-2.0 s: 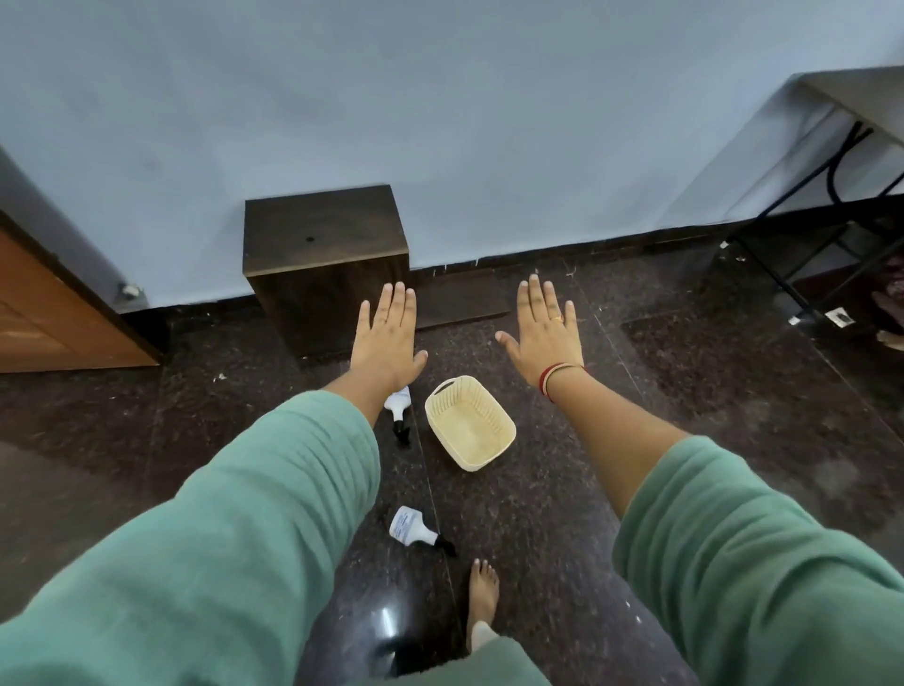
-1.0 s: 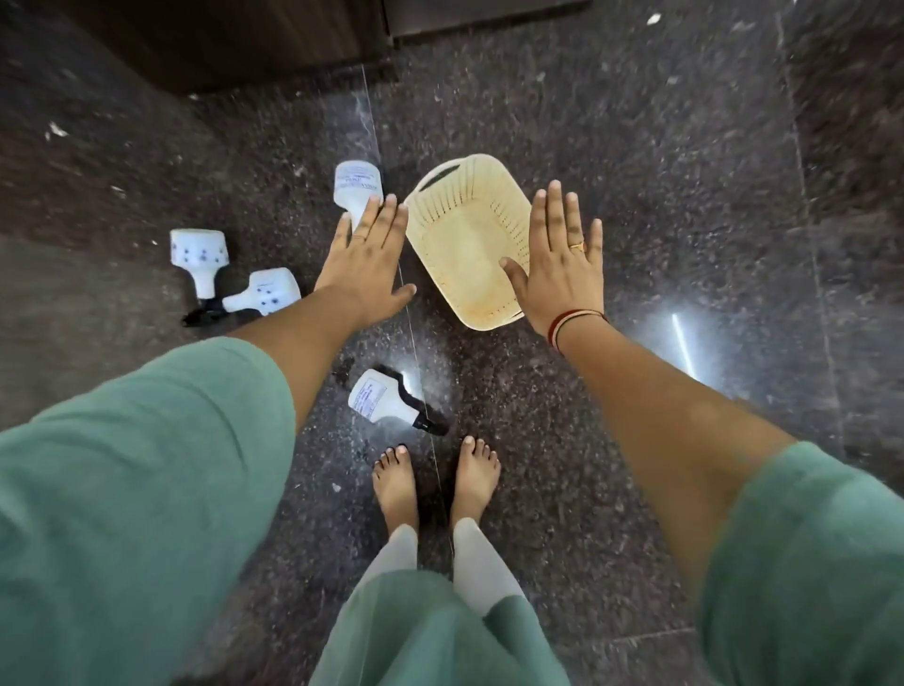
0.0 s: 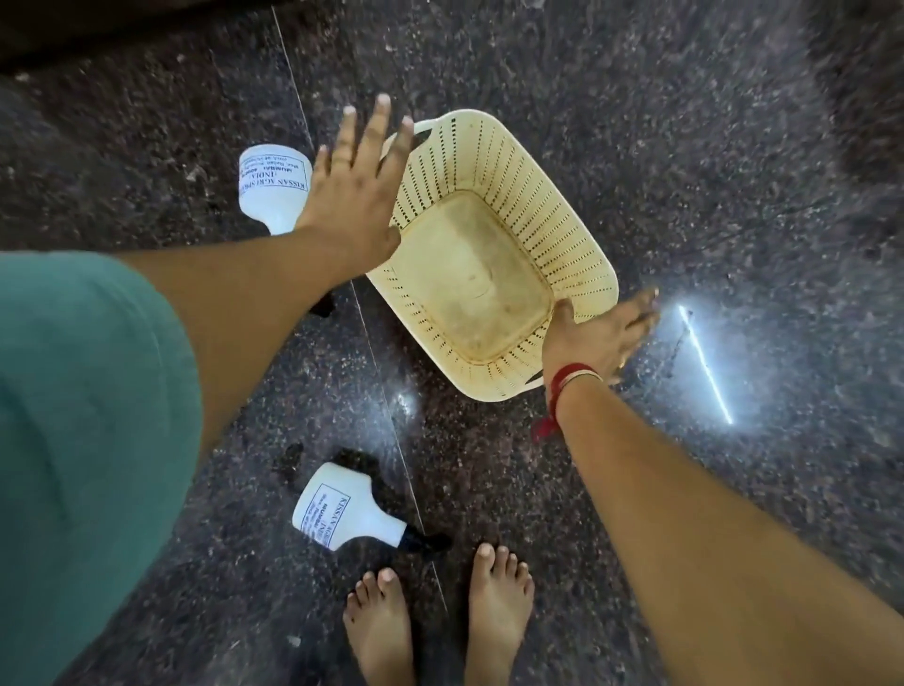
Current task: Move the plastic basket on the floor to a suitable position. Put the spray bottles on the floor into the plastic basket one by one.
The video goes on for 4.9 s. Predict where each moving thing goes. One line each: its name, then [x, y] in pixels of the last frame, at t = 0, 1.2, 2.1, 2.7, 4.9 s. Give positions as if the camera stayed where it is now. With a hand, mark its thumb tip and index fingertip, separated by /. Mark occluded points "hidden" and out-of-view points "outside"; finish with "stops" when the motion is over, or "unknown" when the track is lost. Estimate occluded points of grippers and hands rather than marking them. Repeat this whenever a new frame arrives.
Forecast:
cream plastic basket: [483, 257] [358, 396] [313, 424] [292, 451] [292, 451]
white spray bottle with text label: [353, 513] [353, 513] [353, 513] [353, 513] [310, 482]
left hand: [395, 227]/[401, 116] [242, 460]/[189, 397] [228, 482]/[164, 420] [299, 598]/[287, 538] [308, 504]/[296, 485]
right hand: [566, 301]/[653, 288] [474, 339]/[462, 270] [400, 365]/[414, 296] [406, 554]/[369, 513] [264, 507]/[229, 521]

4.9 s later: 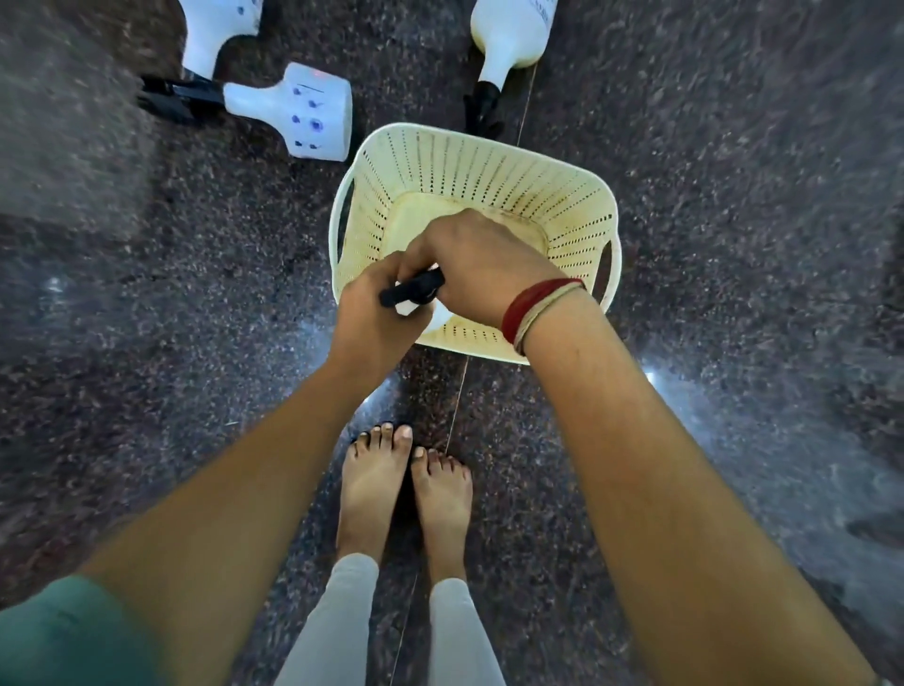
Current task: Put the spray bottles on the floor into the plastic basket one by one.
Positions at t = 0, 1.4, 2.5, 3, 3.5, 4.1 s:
white spray bottle with text label: [427, 303] [397, 278] [407, 289] stops
white spray bottle with blue dots: [294, 109] [294, 109] [305, 132] outside [464, 121] [453, 201]
left hand: [423, 318]/[420, 296] [403, 284]/[379, 243] [253, 183]/[239, 163] outside [516, 52]/[443, 40] [466, 202]/[442, 195]
right hand: [439, 282]/[393, 280] [405, 238]/[429, 213] [303, 160]/[292, 109] [235, 33]/outside [442, 156]/[436, 106] [452, 222]/[449, 201]

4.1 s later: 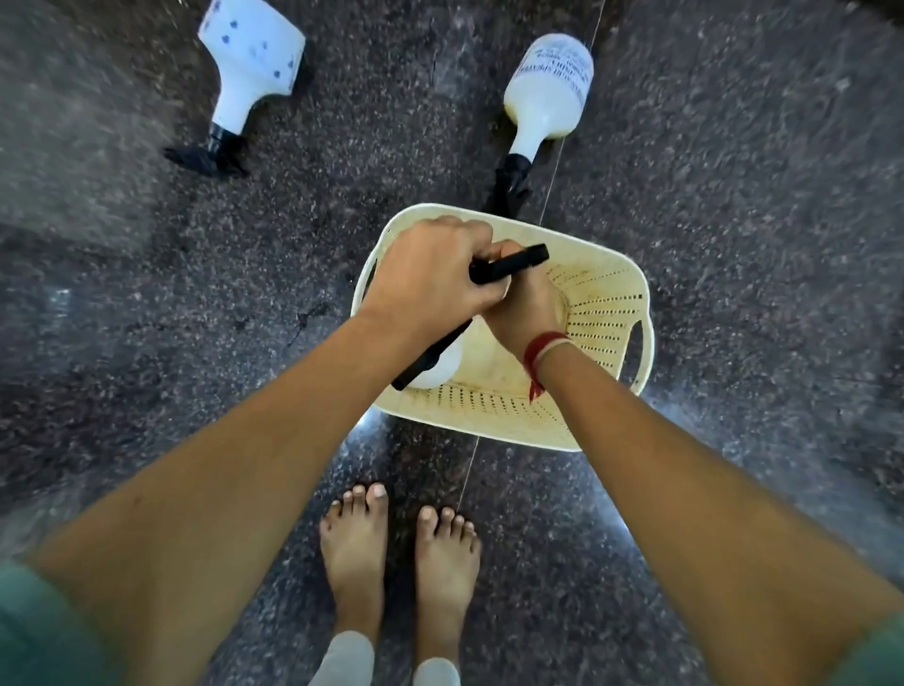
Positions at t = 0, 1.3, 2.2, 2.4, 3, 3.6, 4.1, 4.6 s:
white spray bottle with text label: [431, 364] [436, 345] [429, 349] [414, 348] stops
white spray bottle with blue dots: [487, 272] [456, 272] [463, 280] [472, 266] stops
white spray bottle with text label: [544, 99] [544, 99] [544, 99] [544, 99] [544, 99] [645, 100] [736, 280] [562, 357]
left hand: [503, 276]/[479, 271] [435, 340]/[417, 339] [443, 350]/[416, 336] [458, 326]/[406, 256] [471, 215]/[461, 159] [616, 74]/outside [800, 231]/[736, 222] [593, 326]/[610, 304]
right hand: [481, 286]/[478, 263] [448, 291]/[451, 260] [450, 302]/[466, 254] [535, 306]/[534, 250] [536, 194]/[481, 157] [650, 48]/[676, 24] [774, 247]/[853, 215] [571, 352]/[586, 344]

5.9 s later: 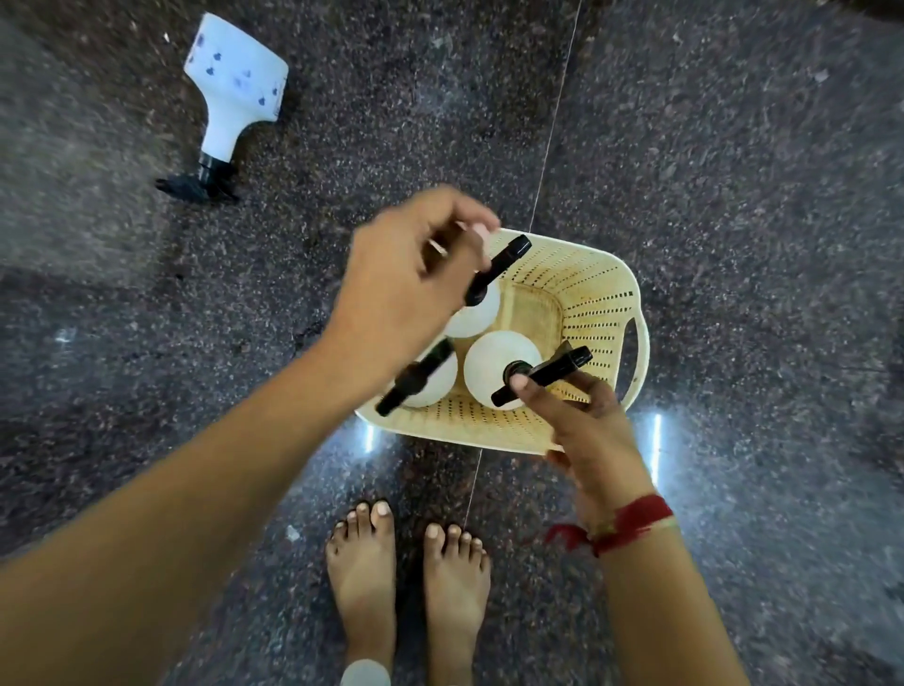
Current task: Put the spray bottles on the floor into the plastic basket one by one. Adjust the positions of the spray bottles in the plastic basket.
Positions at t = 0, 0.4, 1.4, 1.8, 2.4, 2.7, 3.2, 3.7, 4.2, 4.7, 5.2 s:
white spray bottle with text label: [508, 372] [447, 326] [447, 326] [447, 326] [447, 326] [447, 326] [535, 376] [525, 379] [512, 384] stops
white spray bottle with blue dots: [232, 89] [232, 89] [247, 125] [390, 81] [674, 298] [672, 302] [578, 316] [566, 317] [563, 317] stops
left hand: [480, 230]/[501, 224] [302, 153]/[306, 140] [249, 206]/[205, 186] [356, 168]/[290, 57] [759, 345]/[689, 146] [597, 415]/[570, 328] [539, 382]/[529, 374] [548, 405]/[526, 354] [352, 263]/[241, 194] [368, 337]/[357, 340] [363, 303]/[301, 253]
right hand: [513, 371]/[551, 364] [465, 204]/[529, 175] [300, 188]/[310, 137] [354, 256]/[316, 133] [654, 324]/[709, 284] [721, 276]/[760, 288] [613, 306]/[633, 312] [582, 288]/[601, 301] [652, 344]/[765, 330] [600, 365]/[631, 350] [608, 364]/[648, 362]

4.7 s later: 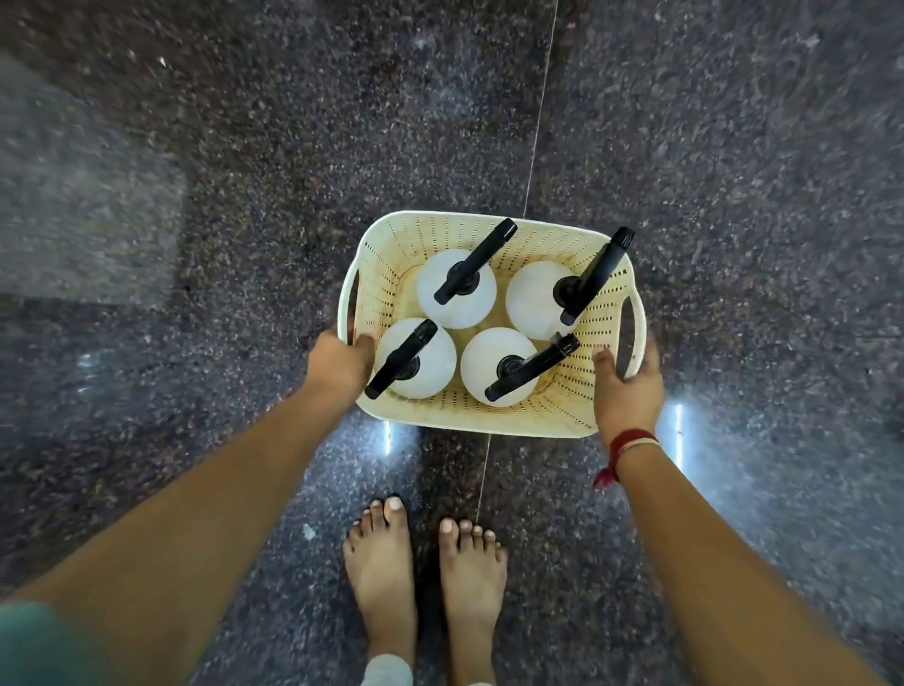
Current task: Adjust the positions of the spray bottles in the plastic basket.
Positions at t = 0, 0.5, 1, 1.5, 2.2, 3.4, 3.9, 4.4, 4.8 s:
white spray bottle with text label: [412, 361] [410, 361] [424, 368] [424, 368] [424, 368] [424, 368] [412, 354] [412, 360] [388, 357]
left hand: [367, 332]/[357, 337] [356, 296]/[294, 252] [485, 261]/[459, 275] [485, 300]/[381, 314] [474, 284]/[383, 296] unknown
right hand: [597, 346]/[629, 331] [604, 343]/[646, 340] [517, 352]/[576, 324] [563, 310]/[633, 323] [545, 370]/[562, 341] [658, 288]/[679, 301] [606, 333]/[606, 318] [597, 362]/[600, 340] [608, 376]/[601, 351]

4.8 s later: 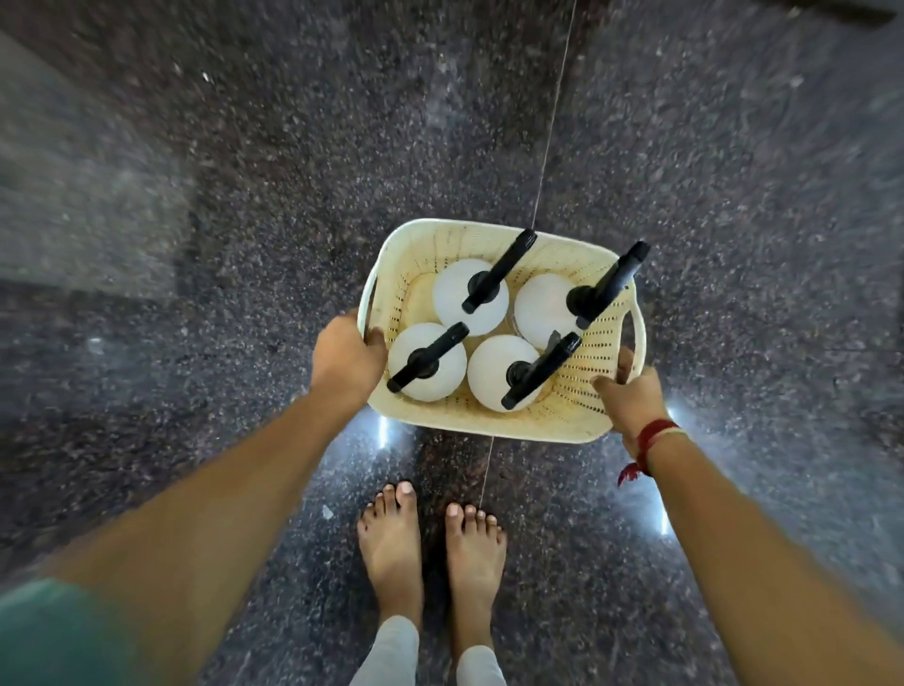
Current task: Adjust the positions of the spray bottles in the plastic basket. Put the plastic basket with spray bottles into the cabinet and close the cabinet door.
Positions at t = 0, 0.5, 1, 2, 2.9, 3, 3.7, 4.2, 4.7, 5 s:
cream plastic basket: [501, 331] [673, 107] outside outside outside outside outside outside outside outside
white spray bottle with text label: [425, 362] hidden hidden hidden outside outside outside outside outside outside
white spray bottle with blue dots: [473, 293] outside hidden outside outside outside outside outside outside outside
white spray bottle with text label: [508, 373] [653, 248] outside outside outside outside [872, 50] outside outside outside
white spray bottle with blue dots: [558, 308] [720, 143] outside outside outside outside outside outside outside outside
left hand: [373, 324]/[374, 324] [339, 138]/[347, 170] outside outside outside outside outside [502, 152]/[485, 149] outside outside
right hand: [596, 382]/[591, 360] [825, 305]/[781, 260] outside outside outside outside outside outside outside outside

